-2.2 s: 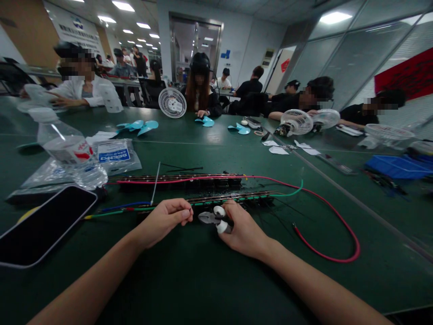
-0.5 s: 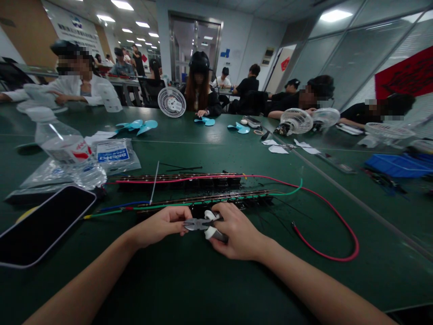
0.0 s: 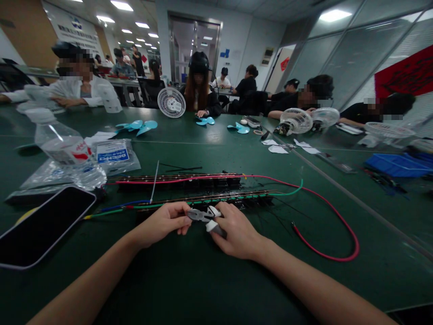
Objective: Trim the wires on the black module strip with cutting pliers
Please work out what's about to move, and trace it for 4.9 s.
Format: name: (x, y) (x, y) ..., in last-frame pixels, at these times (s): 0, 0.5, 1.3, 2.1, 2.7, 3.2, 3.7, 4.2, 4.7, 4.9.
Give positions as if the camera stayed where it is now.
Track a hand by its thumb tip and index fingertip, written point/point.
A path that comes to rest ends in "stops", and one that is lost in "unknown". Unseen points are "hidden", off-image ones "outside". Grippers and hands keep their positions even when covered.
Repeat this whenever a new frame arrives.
left hand: (194, 220)/(192, 221) (192, 217)/(191, 218) (187, 206)/(190, 208) (194, 214)/(194, 214) (191, 213)/(196, 217) (190, 212)/(195, 219) (189, 212)/(195, 216) (189, 212)/(195, 219) (190, 212)/(194, 222) (190, 212)/(194, 222)

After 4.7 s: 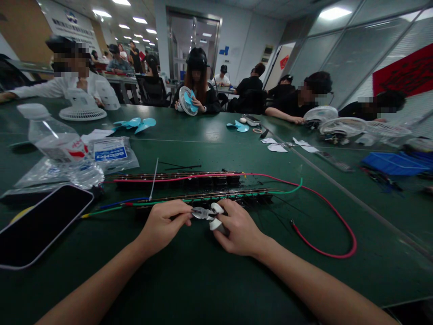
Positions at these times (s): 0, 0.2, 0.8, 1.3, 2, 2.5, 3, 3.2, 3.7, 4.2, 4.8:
left hand: (189, 211)/(193, 221) (189, 211)/(193, 220) (192, 212)/(195, 216) (191, 211)/(195, 213) (195, 217)/(197, 220) (197, 222)/(196, 227) (196, 220)/(194, 220) (196, 221)/(194, 220) (195, 224)/(193, 224) (196, 226)/(193, 226) (195, 228)/(194, 228)

